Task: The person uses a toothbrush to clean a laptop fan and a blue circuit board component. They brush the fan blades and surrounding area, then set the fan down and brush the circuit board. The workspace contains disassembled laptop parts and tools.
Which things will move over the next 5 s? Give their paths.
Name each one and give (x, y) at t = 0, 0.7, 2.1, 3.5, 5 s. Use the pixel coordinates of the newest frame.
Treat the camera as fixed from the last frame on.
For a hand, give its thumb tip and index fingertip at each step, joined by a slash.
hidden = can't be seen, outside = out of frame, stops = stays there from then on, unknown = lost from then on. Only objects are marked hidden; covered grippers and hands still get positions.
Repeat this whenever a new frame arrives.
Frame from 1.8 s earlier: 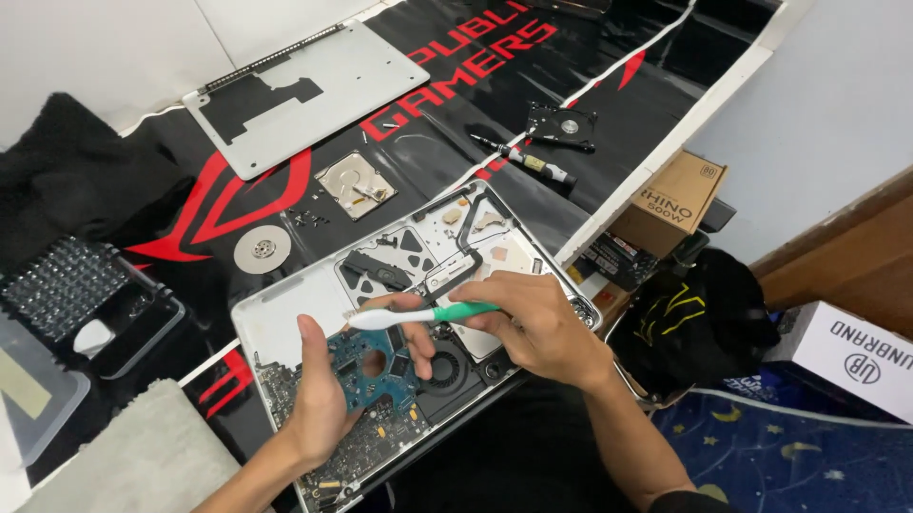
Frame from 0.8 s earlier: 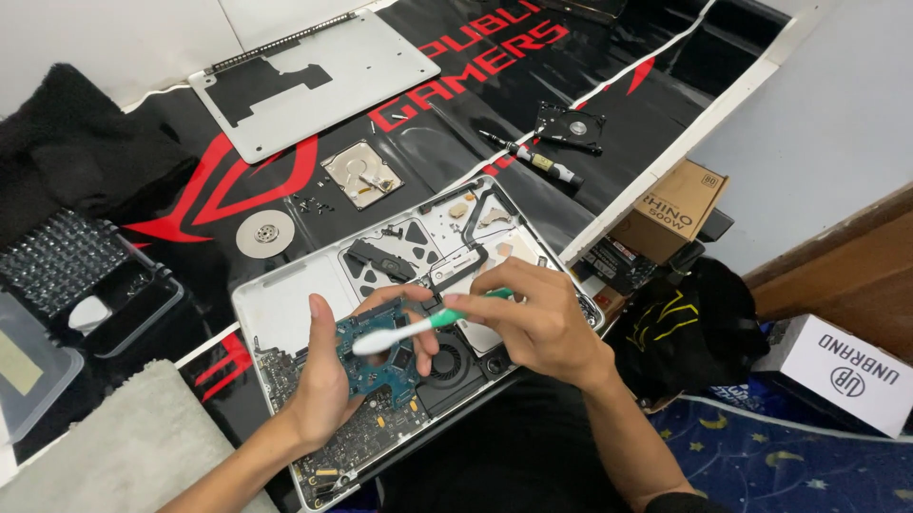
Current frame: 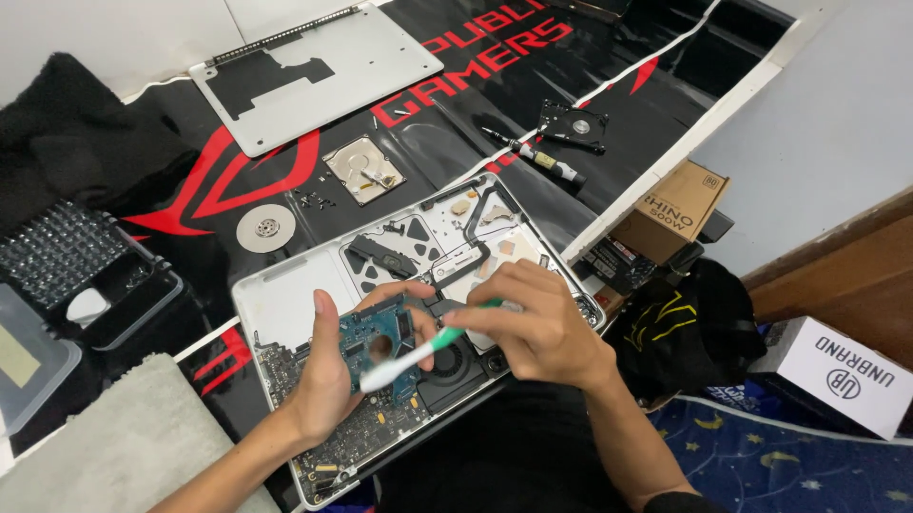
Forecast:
green and white toothbrush: (437, 343) (437, 324) (434, 331) (432, 342) (437, 330)
right hand: (493, 305)/(447, 318) (481, 295)/(475, 304) (476, 304)/(467, 309) (480, 309)/(467, 319) (481, 298)/(472, 317)

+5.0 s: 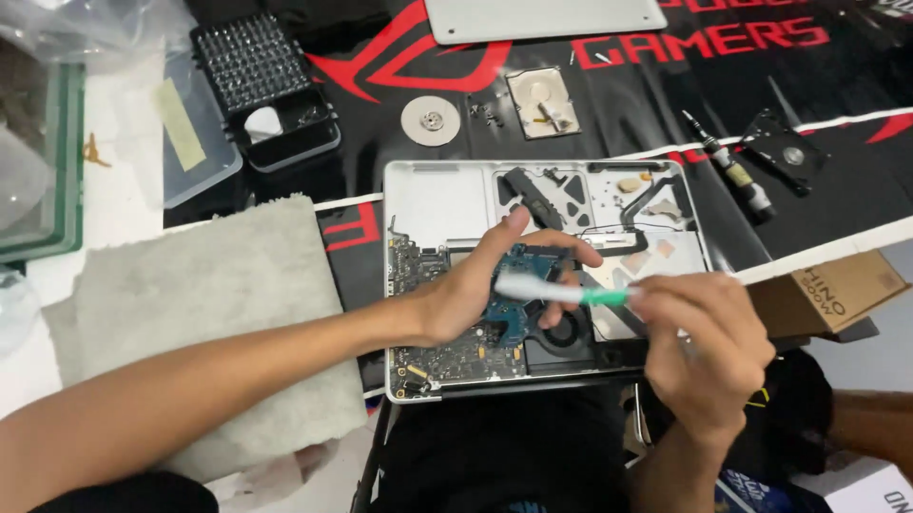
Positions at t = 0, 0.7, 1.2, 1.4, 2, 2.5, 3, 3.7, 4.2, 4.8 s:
green and white toothbrush: (588, 295) (607, 274) (631, 278) (626, 281) (632, 284) (630, 291) (631, 294) (641, 292) (646, 288) (639, 295)
left hand: (525, 208)/(597, 269) (542, 194)/(618, 267) (543, 205)/(610, 269) stops
right hand: (655, 285)/(636, 299) (679, 265)/(660, 271) (685, 274)/(680, 276) (676, 276)/(671, 278) (684, 279)/(679, 283) (683, 285)/(676, 287) (685, 288)/(675, 291) (692, 295)/(683, 290) (696, 292)/(690, 289) (691, 299)/(683, 294)

